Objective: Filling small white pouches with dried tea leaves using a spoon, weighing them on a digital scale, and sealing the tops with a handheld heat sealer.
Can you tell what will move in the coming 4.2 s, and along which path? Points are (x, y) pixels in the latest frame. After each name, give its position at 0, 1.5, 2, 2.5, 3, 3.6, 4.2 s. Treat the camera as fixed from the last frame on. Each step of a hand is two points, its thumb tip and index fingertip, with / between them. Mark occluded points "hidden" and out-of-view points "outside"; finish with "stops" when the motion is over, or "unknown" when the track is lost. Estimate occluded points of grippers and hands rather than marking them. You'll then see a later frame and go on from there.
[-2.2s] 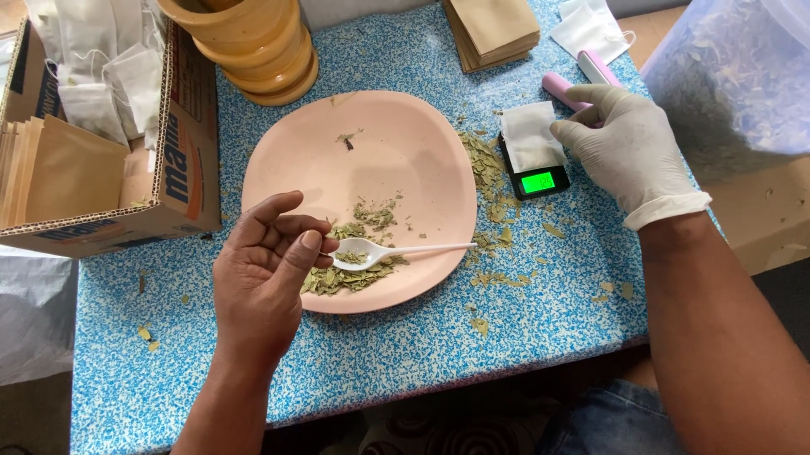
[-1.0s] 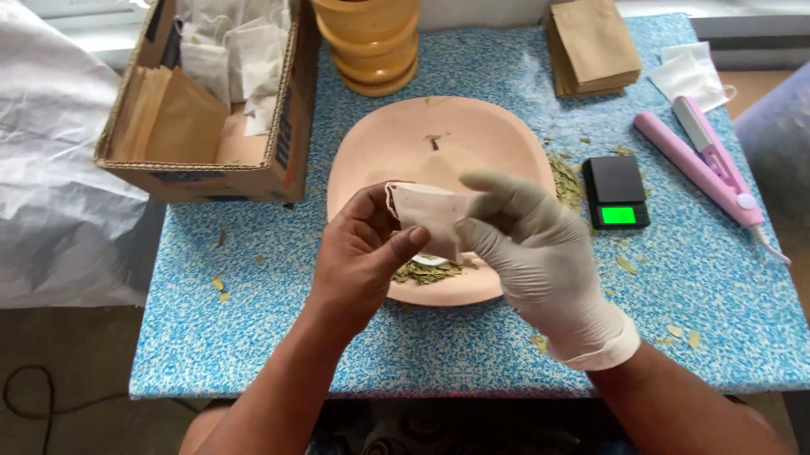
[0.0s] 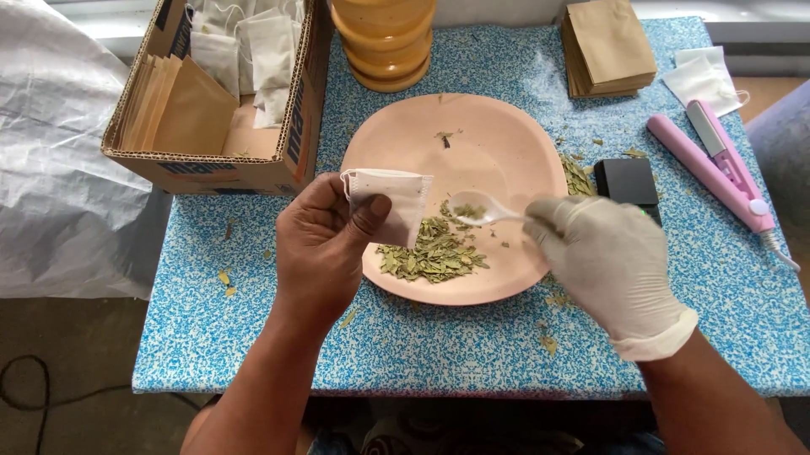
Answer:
small white tea pouch: (390, 206) (393, 209) (431, 230) (444, 239) (442, 223) (406, 211) (408, 209)
white plastic spoon: (509, 215) (533, 201) (529, 196) (515, 210) (504, 200) (523, 192) (513, 204)
left hand: (386, 204)/(382, 188) (391, 206)/(389, 186) (419, 223)/(419, 236) (431, 224)/(427, 248) (429, 218)/(435, 221) (390, 200)/(397, 220) (388, 199)/(386, 229)
right hand: (523, 224)/(527, 211) (549, 211)/(551, 202) (548, 211)/(548, 194) (539, 227)/(544, 203) (534, 211)/(539, 198) (542, 199)/(546, 179) (541, 214)/(548, 198)

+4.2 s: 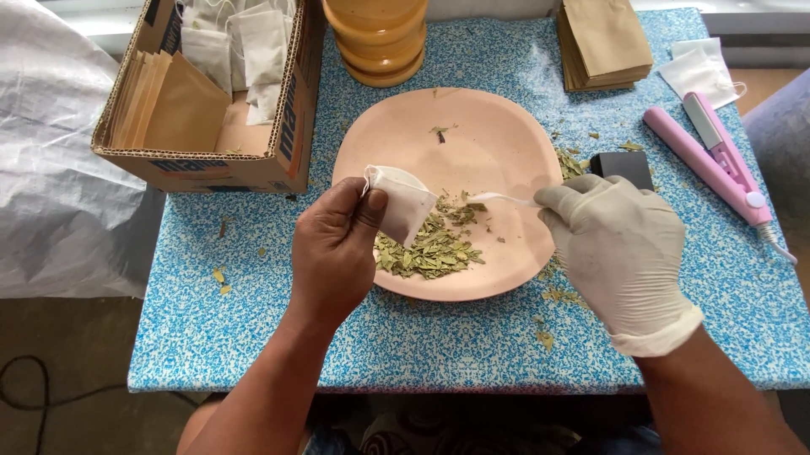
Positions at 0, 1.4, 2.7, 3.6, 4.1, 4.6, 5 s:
small white tea pouch: (402, 205) (406, 208) (604, 155) (615, 150) (626, 145) (646, 148) (660, 153)
white plastic spoon: (509, 198) (534, 209) (527, 221) stops
left hand: (382, 194)/(380, 224) (386, 196)/(398, 194) (431, 220)/(435, 199) unknown
right hand: (537, 209)/(544, 192) (554, 213)/(558, 205) (614, 158)/(612, 151) (627, 157)/(624, 153) (636, 151)/(642, 166) (656, 154)/(653, 162) (668, 156)/(660, 152)

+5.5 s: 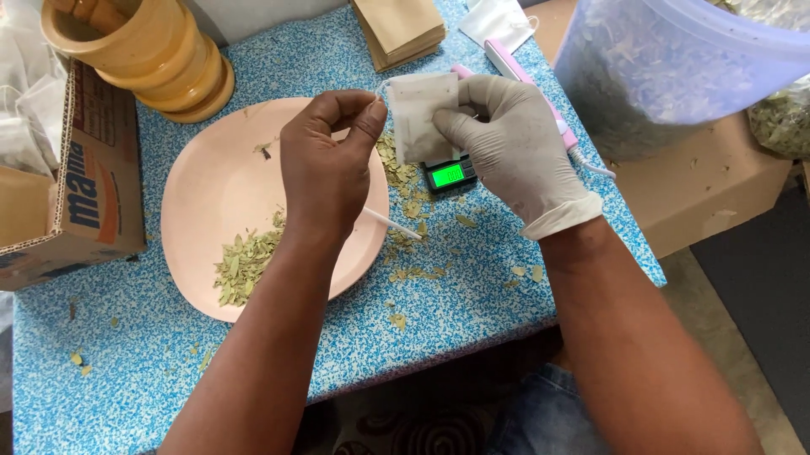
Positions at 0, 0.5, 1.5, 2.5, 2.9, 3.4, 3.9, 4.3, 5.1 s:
small white tea pouch: (424, 118) (422, 103) (384, 111) (382, 111) (386, 111) (392, 113) (388, 115) (388, 115) (419, 111)
left hand: (384, 105)/(382, 103) (408, 121)/(411, 130) (367, 113)/(363, 113) (365, 113)/(361, 113) (370, 113)/(366, 112) (375, 113)/(374, 112) (371, 113)/(369, 114) (371, 114)/(369, 115) (405, 112)/(405, 112)
right hand: (436, 118)/(429, 116) (429, 109)/(426, 97) (456, 133)/(438, 114) (483, 142)/(436, 126) (470, 129)/(440, 107) (483, 144)/(451, 128) (480, 144)/(454, 127) (481, 145)/(453, 126) (447, 124)/(452, 69)

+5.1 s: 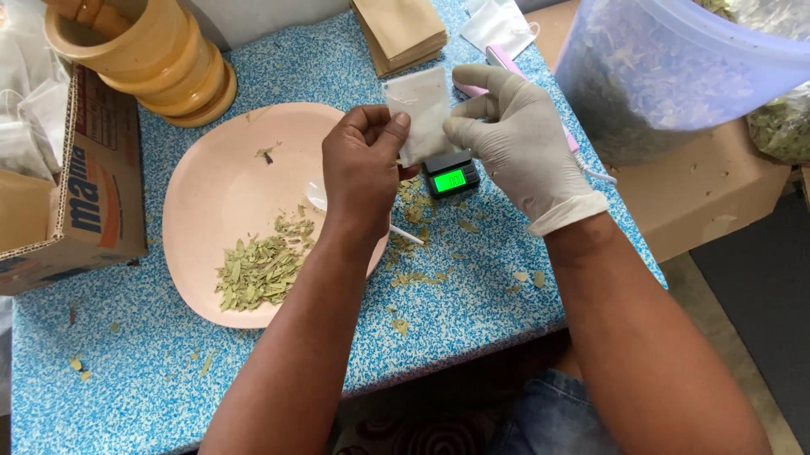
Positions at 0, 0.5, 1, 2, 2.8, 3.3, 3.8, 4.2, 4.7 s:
small white tea pouch: (420, 115) (437, 121) (438, 131) stops
left hand: (406, 115)/(406, 116) (389, 120)/(379, 108) (318, 139)/(312, 124) (192, 205)/(188, 198) stops
right hand: (447, 128)/(452, 73) (456, 130)/(458, 80) (465, 137)/(456, 80) (471, 108)/(473, 85) (471, 106)/(470, 86) (472, 108)/(468, 89) (470, 109)/(468, 90) (465, 114)/(467, 93) (461, 132)/(470, 108)

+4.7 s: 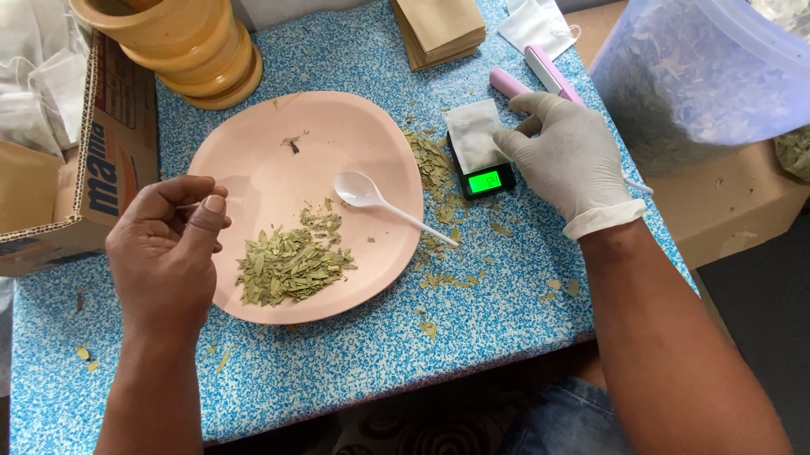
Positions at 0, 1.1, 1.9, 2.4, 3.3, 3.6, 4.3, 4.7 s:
small white tea pouch: (478, 135) (448, 118) (389, 117) (383, 113) (385, 115) (394, 115) (402, 118) (406, 118)
left hand: (220, 195)/(214, 187) (289, 202)/(285, 181) (376, 127)/(372, 117) (372, 123)/(363, 115) (374, 124)/(365, 119) (383, 123)/(376, 117) (394, 124)/(390, 115) (396, 123)/(389, 116)
right hand: (500, 134)/(508, 109) (484, 127)/(475, 75) (481, 139)/(454, 105) (518, 155)/(454, 116) (505, 146)/(456, 116) (524, 138)/(488, 113) (518, 153)/(488, 132) (517, 152)/(489, 132)

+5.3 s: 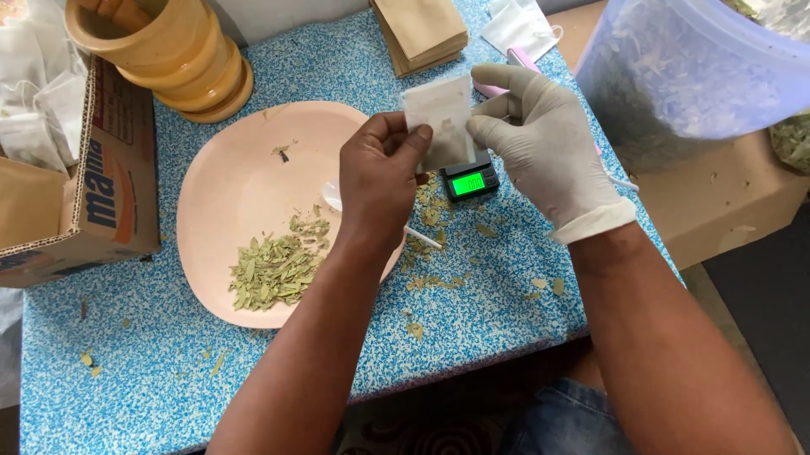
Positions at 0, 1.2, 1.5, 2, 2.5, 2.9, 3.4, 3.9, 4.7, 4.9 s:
small white tea pouch: (439, 123) (463, 141) stops
left hand: (428, 128)/(427, 124) (377, 122)/(370, 107) (302, 141)/(286, 130) (258, 179)/(245, 168) (244, 191)/(231, 180) stops
right hand: (472, 125)/(472, 73) (509, 113)/(506, 71) (505, 105)/(511, 64) (498, 107)/(504, 69) (487, 110)/(493, 74) (487, 110)/(492, 76) (489, 110)/(491, 79) (489, 111)/(492, 77) (484, 117)/(481, 81) (481, 119)/(478, 81)

